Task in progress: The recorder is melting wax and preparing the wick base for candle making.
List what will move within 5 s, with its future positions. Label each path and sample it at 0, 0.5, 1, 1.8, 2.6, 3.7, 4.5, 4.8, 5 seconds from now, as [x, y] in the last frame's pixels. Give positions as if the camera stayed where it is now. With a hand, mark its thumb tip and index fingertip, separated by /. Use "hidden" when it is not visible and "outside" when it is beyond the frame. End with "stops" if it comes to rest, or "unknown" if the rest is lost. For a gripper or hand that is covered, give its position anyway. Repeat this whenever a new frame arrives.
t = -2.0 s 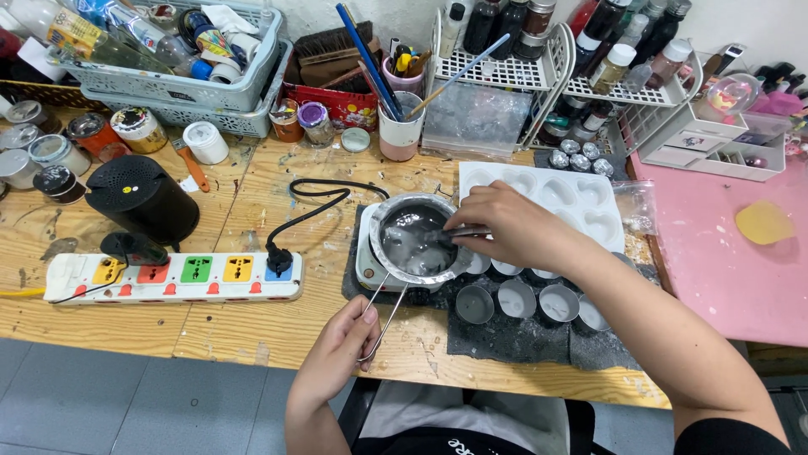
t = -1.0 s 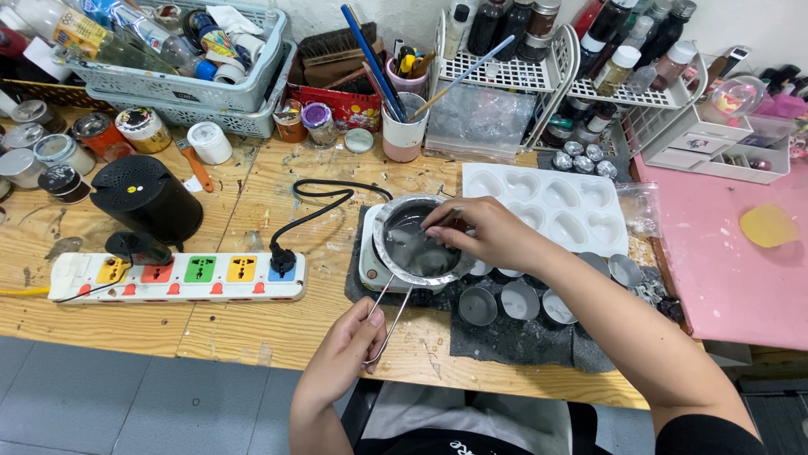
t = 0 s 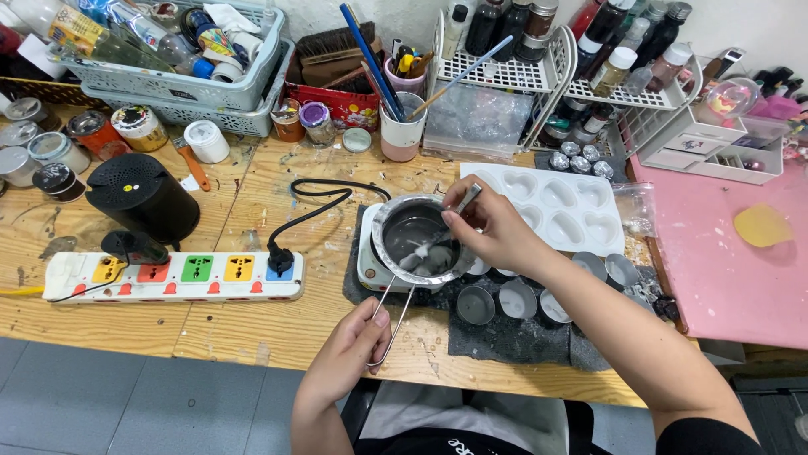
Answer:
steel melting pot with wire handle: [420, 240] [420, 240] [420, 240] [420, 241] [419, 243] [404, 236] [411, 238] stops
metal spoon: [448, 225] [462, 233] [455, 222] [433, 209] stops
dark metal tweezers: [462, 206] [475, 216] [460, 232] [465, 237] [470, 240] [453, 226] [456, 238] [464, 242] [461, 247]
left hand: [384, 313]/[381, 337] [384, 315]/[384, 335] [385, 314]/[383, 336] [386, 315]/[386, 334] [421, 334]/[431, 325] [434, 316]/[442, 338] [449, 318]/[458, 339] [454, 320]/[461, 342] [456, 319]/[463, 343]
right hand: [446, 219]/[449, 208] [461, 229]/[464, 212] [462, 230]/[468, 216] [458, 246]/[462, 236] [478, 243]/[479, 234] [461, 237]/[458, 225] [461, 247]/[453, 237] [467, 252]/[461, 242] [468, 257]/[458, 246]

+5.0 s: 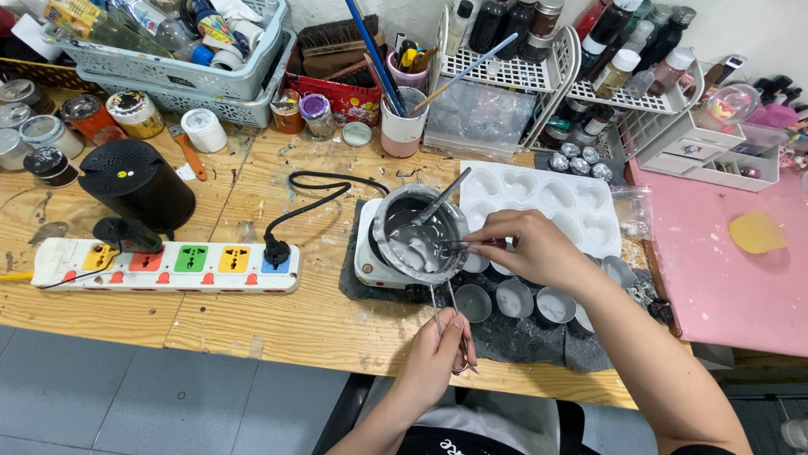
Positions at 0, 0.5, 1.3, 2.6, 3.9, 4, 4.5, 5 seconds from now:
dark metal tweezers: [467, 244] [468, 245] [474, 240] [480, 250] [511, 282] [517, 289] [573, 299] [732, 319]
left hand: [460, 317]/[467, 341] [460, 317]/[466, 341] [462, 318]/[469, 341] [457, 317]/[465, 338] [439, 309]/[445, 329] [442, 311]/[448, 329] [440, 315]/[452, 326] [444, 316]/[456, 335]
right hand: [474, 254]/[464, 243] [475, 251]/[470, 244] [478, 250]/[469, 238] [505, 256]/[496, 244] [528, 310]/[522, 295] [534, 318]/[527, 304] [586, 334]/[582, 318] [733, 344]/[737, 341]

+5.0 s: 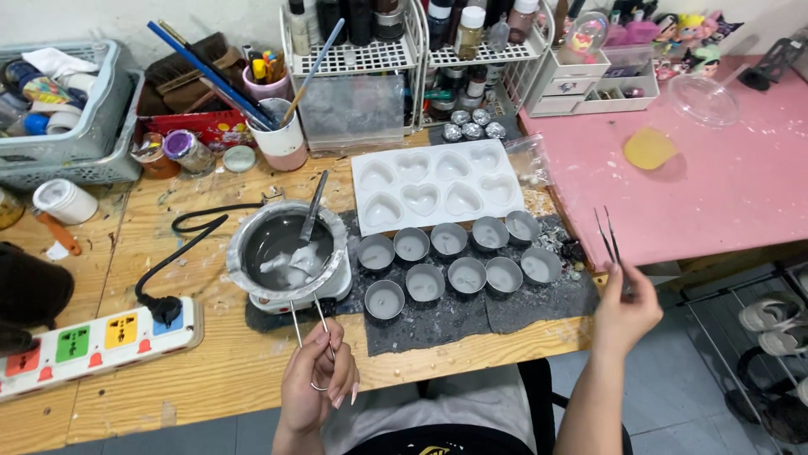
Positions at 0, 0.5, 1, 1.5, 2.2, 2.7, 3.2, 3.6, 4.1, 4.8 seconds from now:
metal spoon: [311, 216] [311, 216] [311, 216] [321, 216] [317, 256] [318, 229] [343, 237] [319, 258] [324, 242] [340, 235]
dark metal tweezers: [610, 243] [586, 226] [574, 229] stops
left hand: [319, 330]/[334, 347] [316, 336]/[332, 351] [314, 343]/[337, 346] [317, 346]/[335, 354] [329, 349]/[335, 365] [331, 351]/[334, 366] [330, 349]/[333, 365] [329, 347]/[334, 362] [325, 326]/[331, 341] [325, 313]/[332, 334]
right hand: [615, 266]/[620, 261] [593, 243]/[607, 235] [369, 212]/[371, 178] [319, 195]/[342, 195] [311, 261]/[306, 254] [318, 251]/[310, 238] [358, 213]/[349, 228] [335, 275]/[334, 268] [314, 267]/[316, 256] [363, 204]/[351, 223]

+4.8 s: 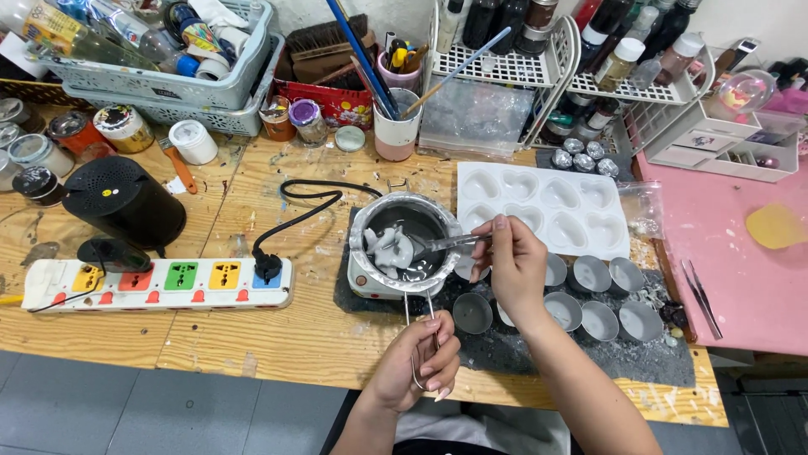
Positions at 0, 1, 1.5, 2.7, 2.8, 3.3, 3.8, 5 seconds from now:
metal spoon: [449, 241] [445, 245] [444, 244] [442, 244] [444, 233] [446, 251] [428, 250] [428, 264]
right hand: [499, 221]/[476, 236] [476, 254]/[472, 256] [492, 227]/[477, 236] [496, 213]/[477, 229] [506, 211]/[485, 223] [482, 234]/[473, 241] [481, 233]/[461, 241] [486, 268]/[467, 268]

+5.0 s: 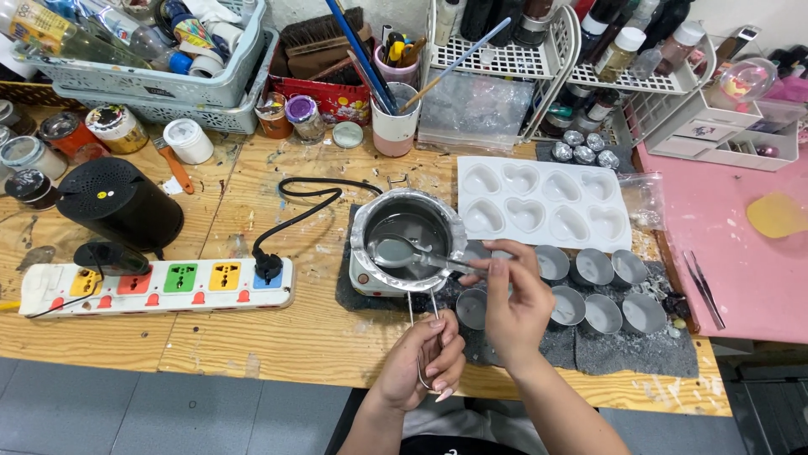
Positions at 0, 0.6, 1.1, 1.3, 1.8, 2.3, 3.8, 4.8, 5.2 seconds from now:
metal spoon: [434, 259] [453, 251] [608, 275] [719, 309] [706, 293] [469, 253] [455, 240] [449, 263] [455, 239]
right hand: [493, 263]/[474, 262] [522, 240]/[498, 244] [705, 302]/[677, 296] outside/[766, 345] [769, 339]/[749, 328] [519, 277]/[510, 270] [474, 254]/[473, 247] [496, 279]/[490, 276] [480, 264]/[481, 258]

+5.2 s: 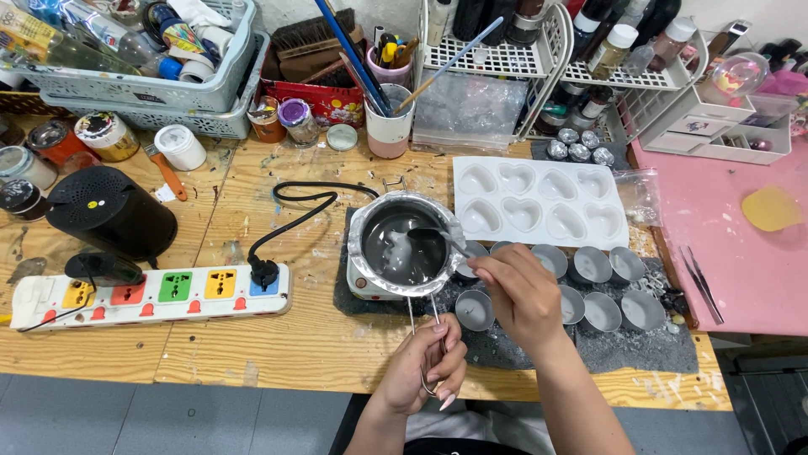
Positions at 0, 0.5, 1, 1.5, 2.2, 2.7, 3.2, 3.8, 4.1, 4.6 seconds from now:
metal spoon: [449, 241] [439, 254] [451, 258] [444, 266] [439, 254] [445, 254] [441, 256] [450, 245] [435, 261] [434, 260]
right hand: [475, 266]/[476, 260] [462, 278]/[463, 270] [487, 242]/[468, 249] [504, 268]/[485, 271] [468, 272]/[467, 269] [472, 270]/[473, 269] [457, 273]/[460, 268] [474, 260]/[476, 257] [446, 276]/[451, 268] [449, 273]/[454, 268]

